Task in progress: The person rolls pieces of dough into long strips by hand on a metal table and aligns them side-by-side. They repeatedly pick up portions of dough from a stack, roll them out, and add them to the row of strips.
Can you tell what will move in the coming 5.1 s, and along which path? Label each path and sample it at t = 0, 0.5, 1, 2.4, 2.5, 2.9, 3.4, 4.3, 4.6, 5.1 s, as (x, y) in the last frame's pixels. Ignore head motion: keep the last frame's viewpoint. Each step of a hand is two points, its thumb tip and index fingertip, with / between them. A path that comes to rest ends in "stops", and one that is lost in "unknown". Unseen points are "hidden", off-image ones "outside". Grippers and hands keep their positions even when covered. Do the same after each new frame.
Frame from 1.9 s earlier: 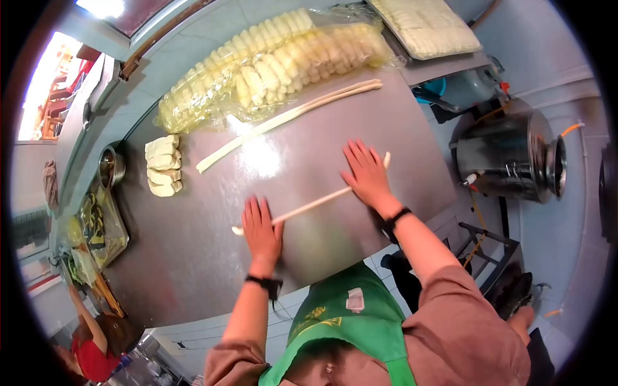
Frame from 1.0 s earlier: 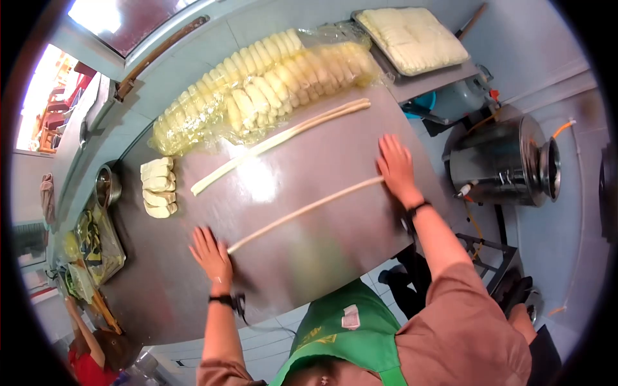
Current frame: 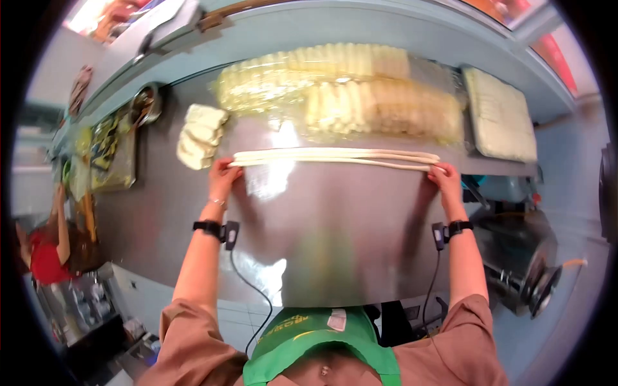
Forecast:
left hand: (236, 164)/(231, 157) (250, 174)/(249, 172) (390, 176)/(388, 175) (237, 155)/(248, 160) (220, 160)/(225, 165) (248, 150)/(242, 150) (248, 149)/(247, 146) (228, 157)/(222, 150) (174, 145)/(168, 143) (175, 169)/(178, 167)
right hand: (432, 164)/(434, 162) (432, 160)/(438, 152) (436, 161)/(438, 154) (442, 164)/(436, 150) (445, 163)/(442, 150) (436, 157)/(436, 158) (429, 144)/(435, 153) (442, 151)/(445, 154) (423, 189)/(421, 189) (395, 214)/(393, 214)

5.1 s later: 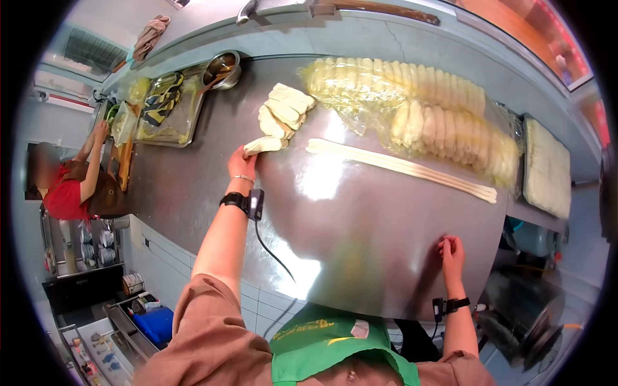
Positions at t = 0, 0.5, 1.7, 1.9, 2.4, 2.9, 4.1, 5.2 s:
dough strip: (265, 146) (311, 214) (384, 241) (389, 244) (391, 238) (391, 252) (378, 263) (398, 243)
left hand: (242, 142)/(244, 141) (312, 233)/(306, 213) (317, 186)/(316, 168) (399, 227)/(402, 202) (413, 242)/(423, 219) (382, 247)/(393, 223) (353, 263)/(358, 239) (340, 230)/(342, 205)
right hand: (446, 238)/(443, 238) (317, 216)/(326, 205) (409, 234)/(411, 228) (382, 219)/(389, 206) (384, 230)/(394, 210) (404, 242)/(424, 224) (397, 272)/(413, 255) (454, 242)/(471, 230)

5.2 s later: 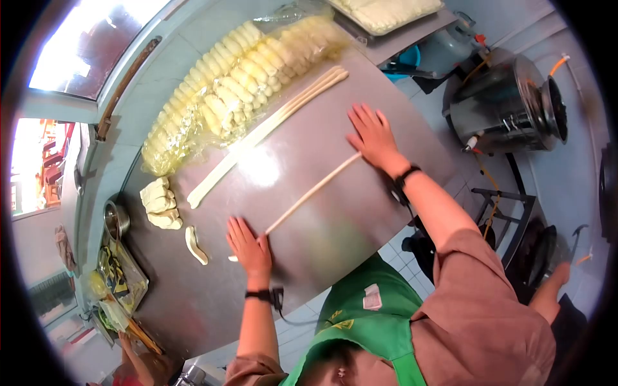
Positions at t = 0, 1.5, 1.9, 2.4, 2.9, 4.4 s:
dough strip: (311, 192) (271, 145) (272, 142) (266, 144) stops
dough strip: (193, 246) (193, 246) (193, 246) (193, 246) (199, 236) (324, 242)
left hand: (263, 233)/(240, 218) (196, 206)/(195, 206) (197, 200)/(204, 201) (240, 142)/(248, 142) (210, 236)/(202, 238) (318, 261)/(304, 239)
right hand: (352, 138)/(353, 113) (347, 75)/(349, 73) (347, 88)/(342, 86) (289, 134)/(280, 132) (314, 142)/(307, 141) (347, 241)/(337, 221)

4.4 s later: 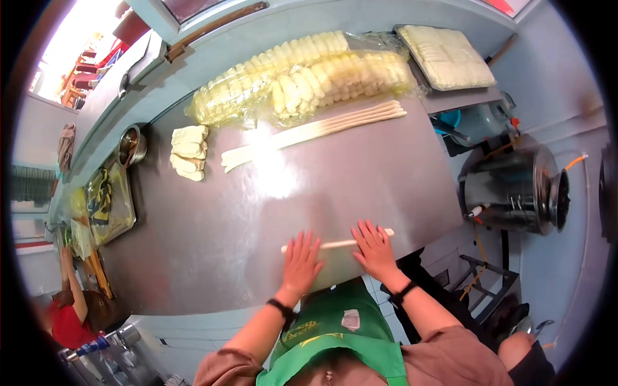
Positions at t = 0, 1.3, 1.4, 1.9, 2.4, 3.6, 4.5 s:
dough strip: (337, 243) (334, 209) (338, 227) (339, 230) (335, 226) (315, 145) (312, 142)
left hand: (321, 261)/(318, 236) (307, 208)/(295, 182) (307, 242)/(297, 217) (274, 245)/(262, 222) (251, 250)/(244, 236) (236, 158)/(243, 161) (171, 166)/(160, 169)
right hand: (355, 251)/(355, 229) (361, 180)/(367, 158) (376, 211)/(381, 189) (403, 209)/(408, 188) (413, 210)/(414, 195) (397, 118)/(394, 115) (350, 163)/(343, 151)

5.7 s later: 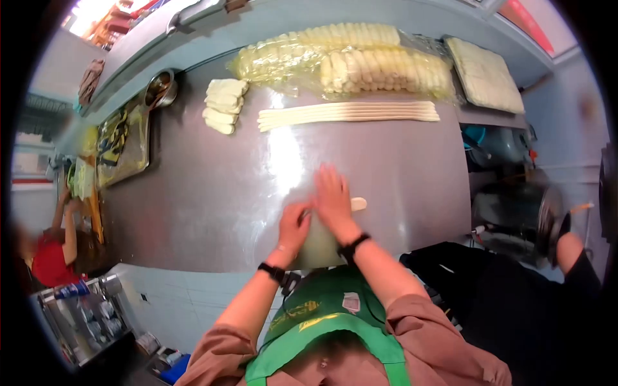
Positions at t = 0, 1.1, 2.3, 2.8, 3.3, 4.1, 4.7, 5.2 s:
dough strip: (338, 205) (361, 227) (363, 189) (366, 197) (365, 202) (353, 129) stops
left hand: (308, 214)/(308, 204) (347, 236)/(345, 211) (340, 180)/(335, 153) (309, 192)/(305, 169) (282, 205)/(276, 184) (265, 134)/(265, 132) (269, 122)/(274, 128) (315, 110)/(320, 116)
right hand: (313, 192)/(317, 172) (379, 228)/(384, 204) (384, 172)/(395, 150) (416, 186)/(428, 169) (438, 197)/(446, 182) (432, 124)/(433, 124) (435, 122)/(433, 118) (404, 131)/(397, 122)

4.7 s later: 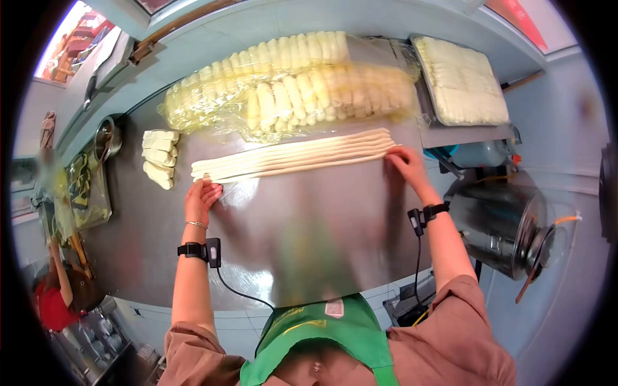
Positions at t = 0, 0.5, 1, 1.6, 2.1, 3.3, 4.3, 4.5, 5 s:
dough strip: (157, 178) (157, 178) (157, 178) (173, 198) (279, 254) (289, 255) (274, 256) (282, 268) (287, 269)
left hand: (201, 177)/(209, 179) (242, 163)/(250, 164) (144, 170)/(142, 168) (175, 200)/(172, 193) (254, 262)/(253, 255) (250, 252)/(240, 232) (255, 253)/(245, 232) (244, 272)/(235, 253) (226, 273)/(214, 255)
right hand: (390, 154)/(388, 149) (347, 174)/(338, 166) (340, 197)/(338, 176) (342, 197)/(339, 177) (258, 244)/(260, 224) (332, 239)/(343, 220) (272, 248)/(274, 229) (291, 274)/(294, 256) (333, 272)/(340, 253)

